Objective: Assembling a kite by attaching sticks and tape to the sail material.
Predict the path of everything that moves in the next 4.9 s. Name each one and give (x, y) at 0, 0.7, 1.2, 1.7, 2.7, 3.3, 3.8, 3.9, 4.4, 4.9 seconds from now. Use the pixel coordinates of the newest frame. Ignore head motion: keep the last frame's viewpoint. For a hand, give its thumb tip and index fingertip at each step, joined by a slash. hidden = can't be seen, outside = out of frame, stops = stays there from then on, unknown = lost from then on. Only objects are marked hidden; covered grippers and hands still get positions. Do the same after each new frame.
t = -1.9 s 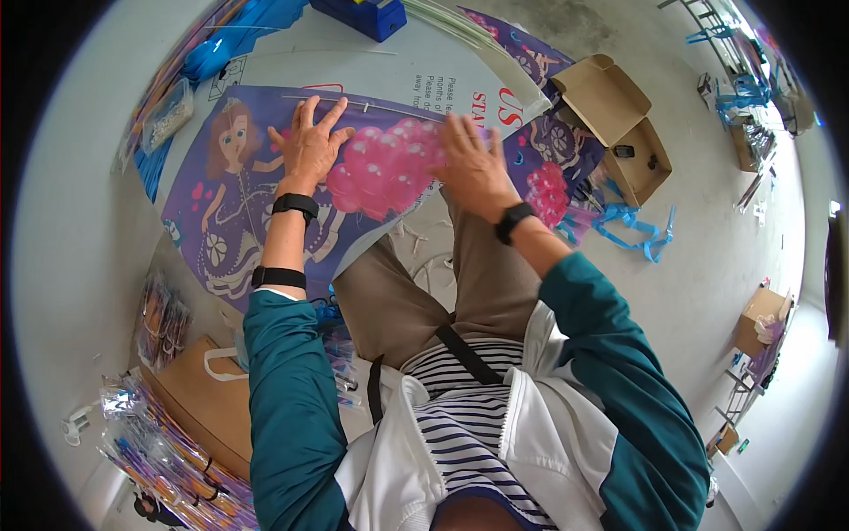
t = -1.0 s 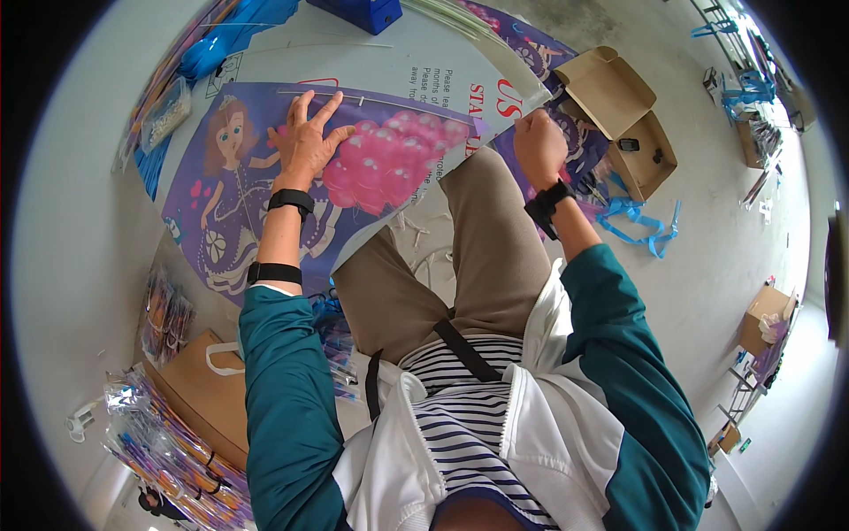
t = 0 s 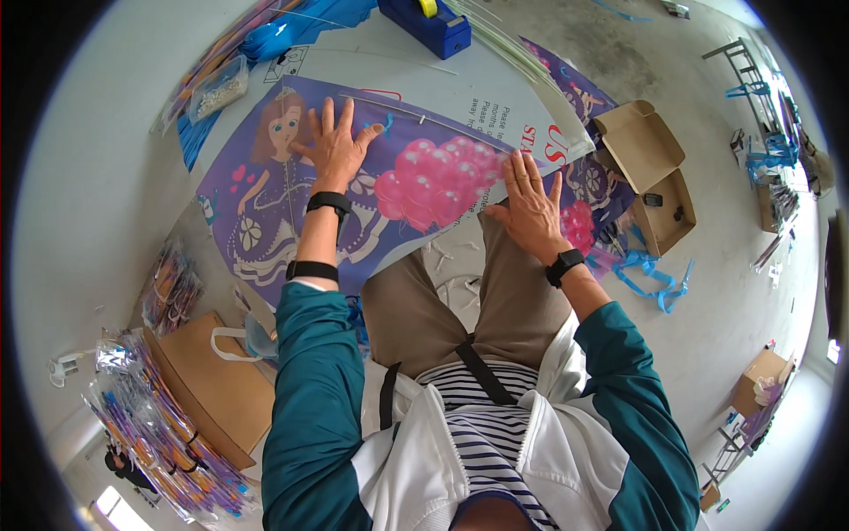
purple princess kite sail: (302, 186) (314, 186) stops
piece of clear tape: hidden hidden hidden (463, 30) (488, 69) (417, 144) (414, 149) (420, 148) (440, 118) (438, 120)
left hand: (383, 130)/(358, 100) (438, 153)/(416, 121) (424, 228)/(415, 206) (411, 238)/(407, 219) (420, 237)/(417, 221) (411, 148)/(410, 150) (397, 149)/(403, 153) (405, 150)/(409, 154) (416, 169)/(408, 152) (444, 156)/(435, 128)

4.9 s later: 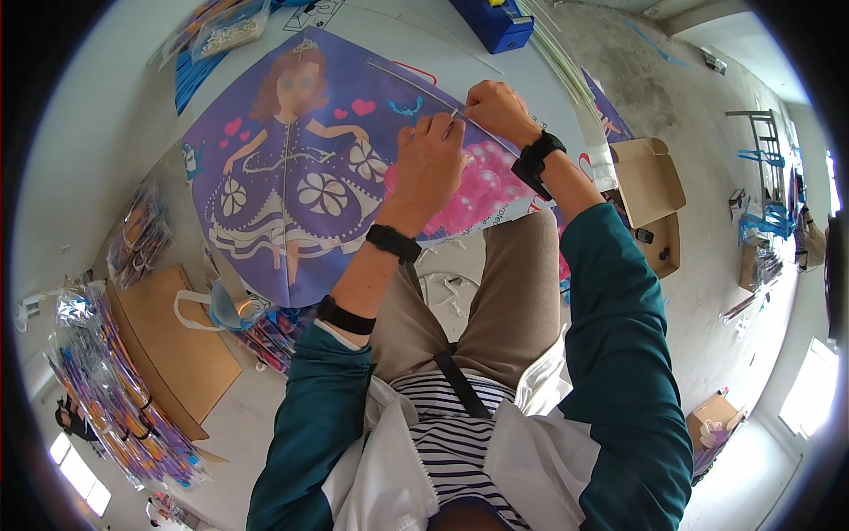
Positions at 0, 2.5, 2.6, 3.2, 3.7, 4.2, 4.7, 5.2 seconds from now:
piece of clear tape: hidden (521, 24) (521, 24) (548, 68) (508, 93) (460, 145) (445, 141) (459, 99)
left hand: (462, 157)/(461, 124) (469, 163)/(461, 124) (468, 162)/(460, 124) (472, 167)/(457, 127) (483, 171)/(468, 128) (454, 150)/(454, 147) (428, 142)/(430, 143) (394, 155)/(395, 145)
right hand: (471, 111)/(468, 111) (518, 27)/(522, 35) (518, 28)/(522, 35) (507, 61)/(507, 67) (512, 92)/(515, 86) (472, 149)/(469, 139) (454, 138)/(455, 139) (460, 98)/(461, 96)

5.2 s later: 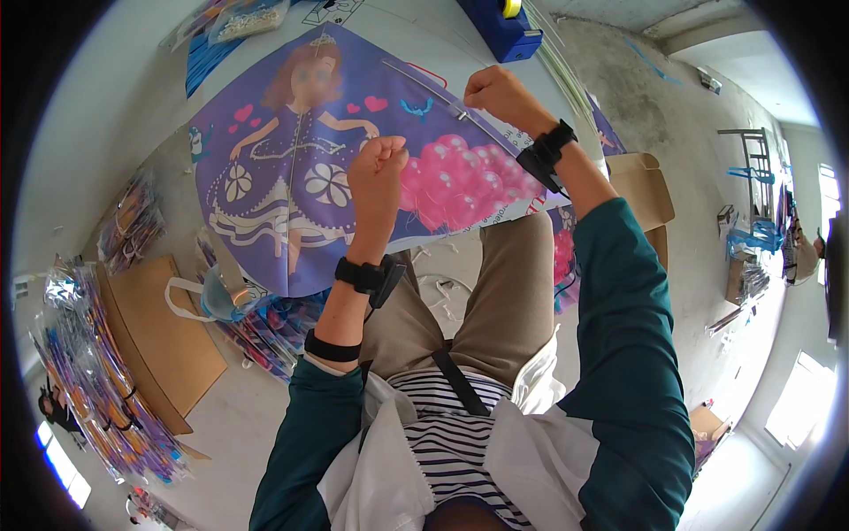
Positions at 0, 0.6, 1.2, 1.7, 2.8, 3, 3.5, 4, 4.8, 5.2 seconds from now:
purple princess kite sail: (320, 150) (320, 150) (320, 150) (320, 150) (336, 156) (329, 154) (348, 168) (381, 176) (353, 174) (357, 177)
thin white kite stick with connector: (466, 115) (466, 118) (466, 118) (465, 118) (481, 132) (482, 132) (518, 166) (563, 184) hidden hidden
left hand: (401, 151)/(402, 142) (450, 151)/(452, 122) (460, 153)/(455, 118) (459, 154)/(453, 120) (307, 254)/(279, 221) (319, 247)/(294, 211) (336, 261)/(317, 218) (312, 237)/(284, 198) (301, 248)/(271, 204) (304, 249)/(270, 204)
right hand: (465, 103)/(466, 100) (462, 107)/(457, 105) (475, 94)/(481, 88) (461, 110)/(477, 104) (539, 179)/(548, 171) (538, 175)/(548, 170) (580, 222)/(580, 220) (614, 228)/(614, 226) (392, 35)/(396, 30) (399, 25)/(402, 23)

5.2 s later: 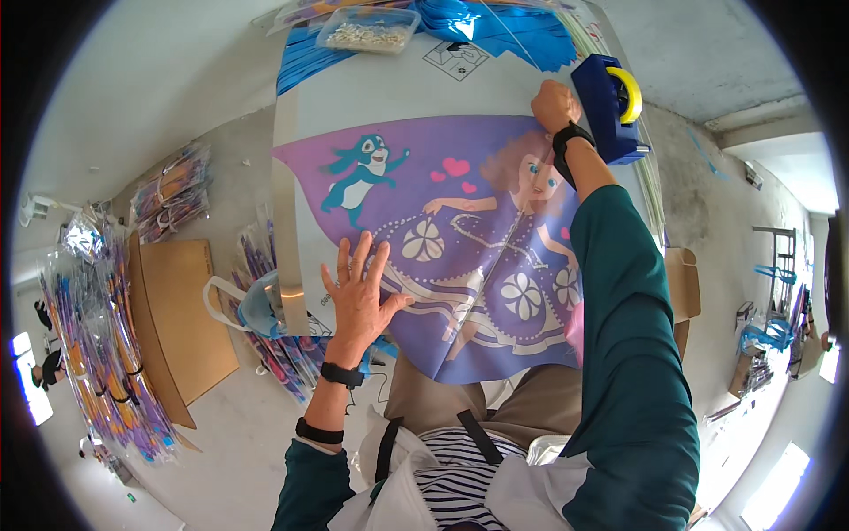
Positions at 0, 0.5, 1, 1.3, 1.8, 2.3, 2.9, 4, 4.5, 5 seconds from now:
purple princess kite sail: (484, 246) (486, 241) (492, 241) (493, 241) (491, 235) (490, 221) (528, 270) (513, 261) stops
thin white kite stick with connector: hidden hidden (630, 260) (630, 260) (627, 258) (621, 246) (647, 236) stops
thin white kite stick with connector: hidden (524, 55) (645, 127) (615, 230) (630, 261) (646, 275) (688, 262) (405, 289) (386, 257) (374, 222)
left hand: (407, 300)/(385, 245) (405, 300)/(384, 246) (399, 288)/(380, 239) (398, 281)/(380, 234) (426, 350)/(419, 317) (466, 357)/(466, 354) (470, 309)/(465, 284) (399, 291)/(398, 292) (390, 270)/(388, 271) (356, 227)/(359, 228)
right hand: (540, 98)/(540, 95) (543, 73)/(541, 69) (648, 120)/(643, 119) (610, 271)/(612, 265) (635, 286)/(635, 280) (642, 295)/(644, 293) (683, 274)/(683, 271) (436, 309)/(435, 305) (409, 260)/(407, 250) (425, 219)/(419, 204)

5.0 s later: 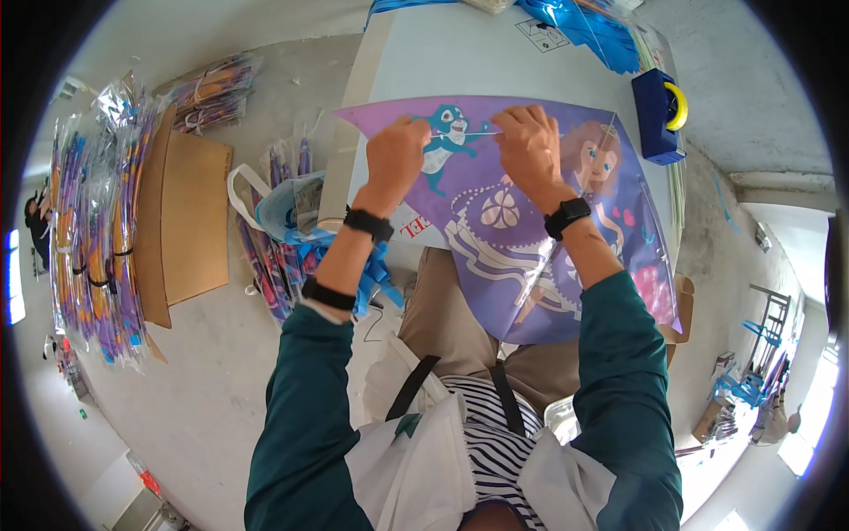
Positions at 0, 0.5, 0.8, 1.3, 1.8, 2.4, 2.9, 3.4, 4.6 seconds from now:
thin white kite stick with connector: (444, 135) (452, 115) (451, 113) (450, 110) (454, 110) (450, 102) stops
left hand: (425, 136)/(426, 138) (439, 122)/(445, 121) (444, 121)/(447, 120) (444, 107)/(443, 111) (453, 127)/(453, 116) (460, 132)/(454, 107) (461, 134)/(456, 107) (460, 134)/(453, 107) (448, 137)/(437, 110)
right hand: (492, 146)/(492, 132) (478, 178)/(482, 139) (475, 181)/(479, 141) unknown

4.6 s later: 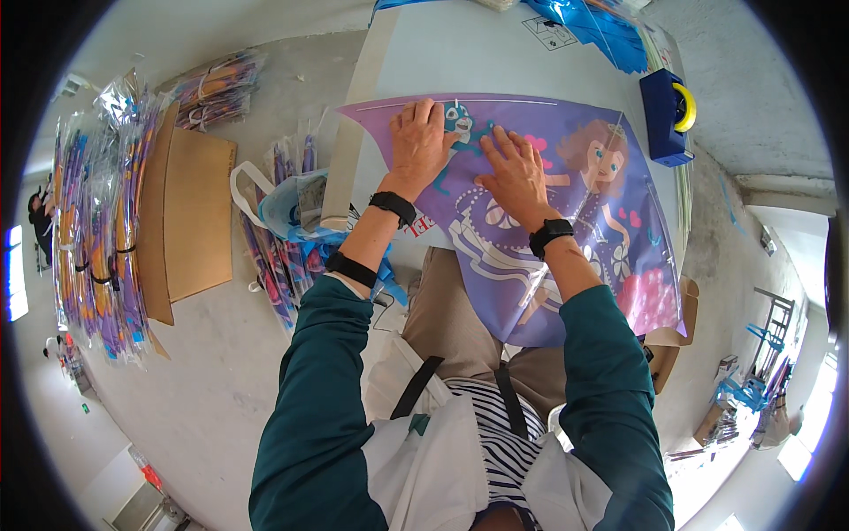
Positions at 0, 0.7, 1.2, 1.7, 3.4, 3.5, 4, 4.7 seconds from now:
right hand: (480, 180)/(483, 139) (480, 180)/(484, 139) (481, 177)/(485, 140) (466, 108)/(458, 97) (469, 103)/(463, 97) (472, 103)/(466, 94) (487, 125)/(492, 104) (482, 133)/(500, 102)

